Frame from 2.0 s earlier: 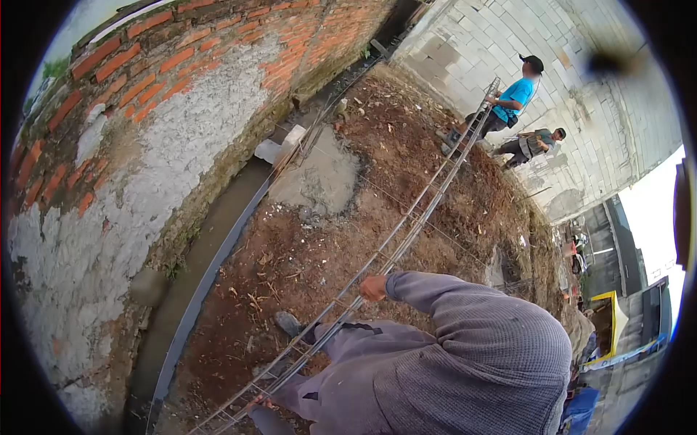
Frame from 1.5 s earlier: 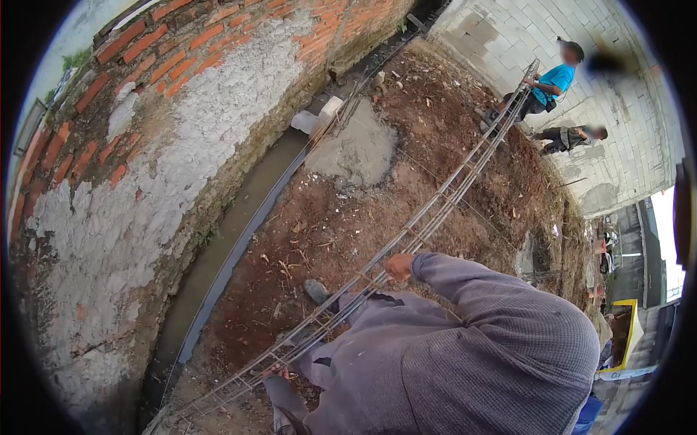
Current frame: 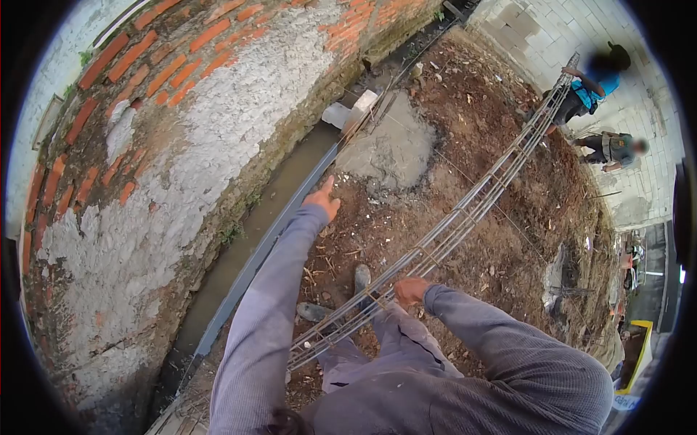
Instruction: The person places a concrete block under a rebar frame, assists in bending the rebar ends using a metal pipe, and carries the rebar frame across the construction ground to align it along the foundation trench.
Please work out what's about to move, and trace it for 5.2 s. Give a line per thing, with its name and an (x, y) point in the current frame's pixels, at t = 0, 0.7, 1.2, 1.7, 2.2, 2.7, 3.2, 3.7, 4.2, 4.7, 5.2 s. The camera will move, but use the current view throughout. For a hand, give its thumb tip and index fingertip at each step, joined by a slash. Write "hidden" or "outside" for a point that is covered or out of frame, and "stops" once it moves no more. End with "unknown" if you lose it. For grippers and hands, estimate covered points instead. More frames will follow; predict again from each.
long steel rebar cage frame: (390, 285) (397, 261) (393, 255) (380, 252) (355, 269) (339, 281) (355, 260) (359, 258) (359, 259) (362, 258) (374, 252)
left hand: (336, 203)/(327, 179) (354, 300)/(339, 291) (348, 291)/(334, 295) (343, 282)/(333, 288) (342, 280)/(332, 285) (337, 283)/(331, 287) (335, 275)/(326, 278) (337, 274)/(325, 279) (336, 275)/(326, 280) (336, 274)/(326, 280) (335, 268)/(331, 284)
right hand: (402, 300)/(405, 297) (388, 286)/(390, 284) (381, 284)/(384, 284) (382, 273)/(380, 273) (376, 273)/(371, 267) (387, 302)/(391, 287) (373, 294)/(380, 272) (376, 292)/(381, 273) unknown

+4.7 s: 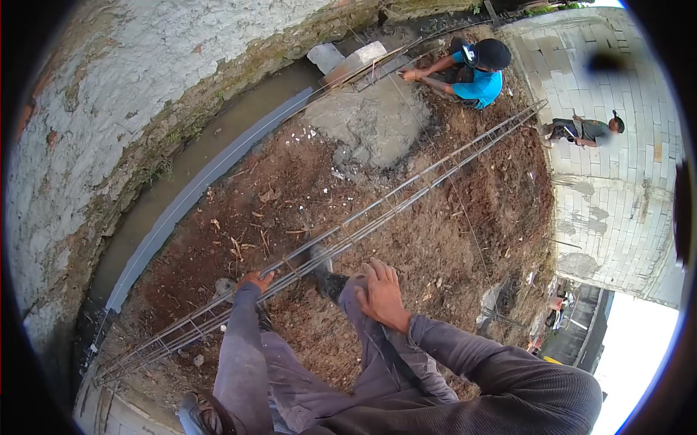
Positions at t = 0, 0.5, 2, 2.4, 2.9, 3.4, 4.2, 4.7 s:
long steel rebar cage frame: (310, 256) (325, 246) (332, 237) (320, 264) (315, 267) (308, 268) (304, 266) (301, 269)
right hand: (358, 292)/(366, 266) (343, 286)/(338, 278) (316, 290)/(316, 282) (313, 288)/(313, 280) (310, 292)/(311, 283) (309, 294)/(308, 285) stops

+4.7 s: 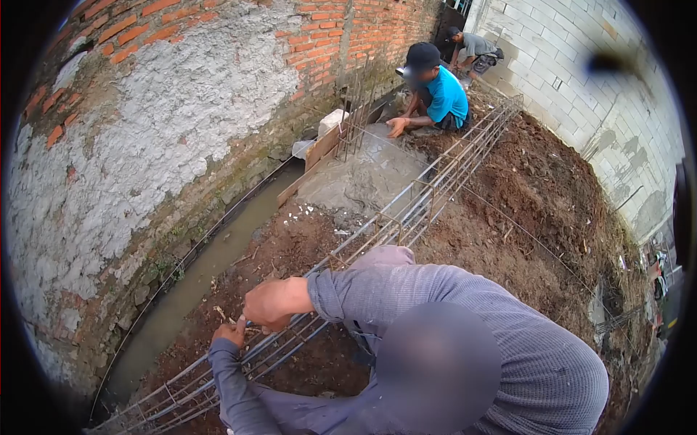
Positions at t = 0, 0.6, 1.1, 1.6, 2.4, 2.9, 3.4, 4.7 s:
long steel rebar cage frame: (300, 330) (307, 327) (310, 329) (304, 339) (316, 275) (317, 276) (316, 275) (301, 306)
right hand: (272, 329)/(270, 316) (272, 333)/(272, 318) (274, 334)/(273, 319) (274, 337)/(274, 322) (276, 337)/(275, 322) (277, 337)/(273, 323) (277, 337)/(273, 322) (371, 172)/(385, 152)

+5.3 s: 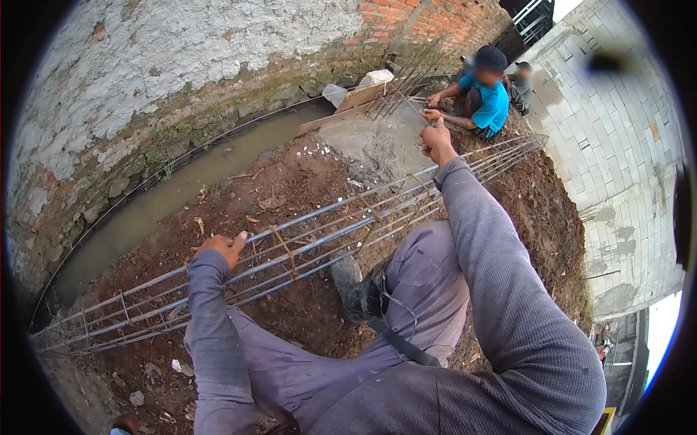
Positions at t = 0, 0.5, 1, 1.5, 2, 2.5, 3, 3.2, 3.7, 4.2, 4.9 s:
right hand: (426, 132)/(440, 121) (429, 130)/(442, 122) (431, 128)/(437, 123) (433, 126)/(439, 125) (435, 126)/(435, 127) (432, 120)/(431, 121) (432, 112)/(430, 113) (426, 117)/(437, 113) (430, 122)/(424, 130) (423, 135)/(419, 138) (407, 152)/(408, 150)

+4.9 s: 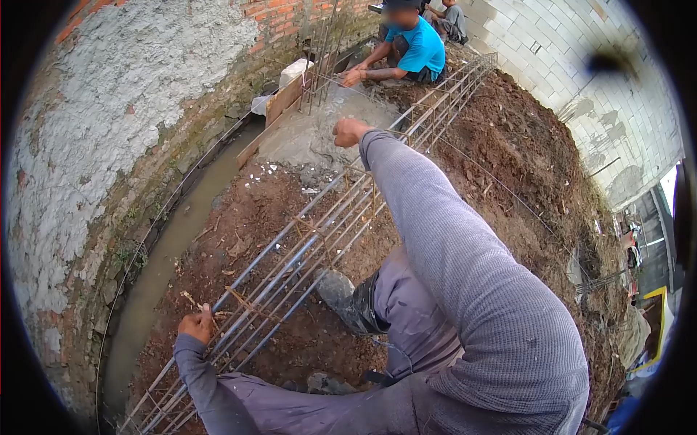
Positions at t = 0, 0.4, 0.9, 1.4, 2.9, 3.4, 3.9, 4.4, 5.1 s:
right hand: (340, 140)/(342, 137) (345, 155)/(351, 153) (344, 158)/(353, 158) (344, 166)/(352, 162) (345, 164)/(356, 162) (344, 164)/(354, 161) (347, 165)/(357, 161) (354, 161)/(356, 163) (346, 164)/(359, 161)

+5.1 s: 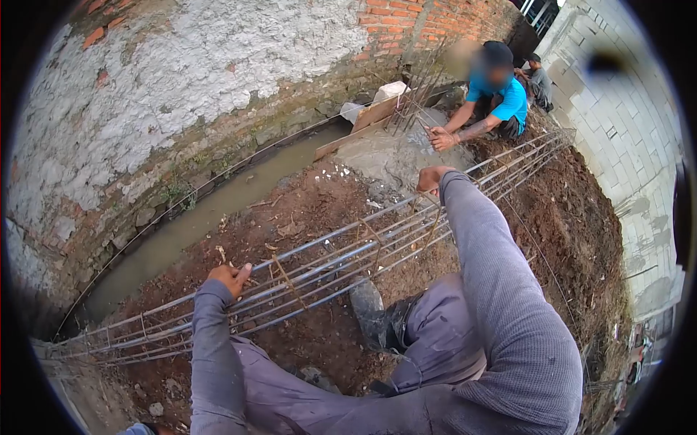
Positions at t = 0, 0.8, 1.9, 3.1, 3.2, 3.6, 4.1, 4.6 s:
long steel rebar cage frame: (318, 269) (317, 268) (297, 277) (326, 254) (329, 253) (329, 252) (327, 249) (356, 234)
left hand: (251, 266)/(238, 281) (249, 265)/(239, 280) (250, 263)/(241, 277) (250, 252)/(238, 267) (251, 250)/(239, 267) (251, 249)/(239, 268) (249, 244)/(237, 260) (244, 237)/(237, 237)
right hand: (420, 190)/(432, 191) (419, 194)/(425, 196) (413, 172)/(414, 172) (382, 172)/(388, 173) (382, 173)/(386, 174) (386, 179)/(390, 179) (383, 178)/(385, 177) (379, 151)/(382, 151)

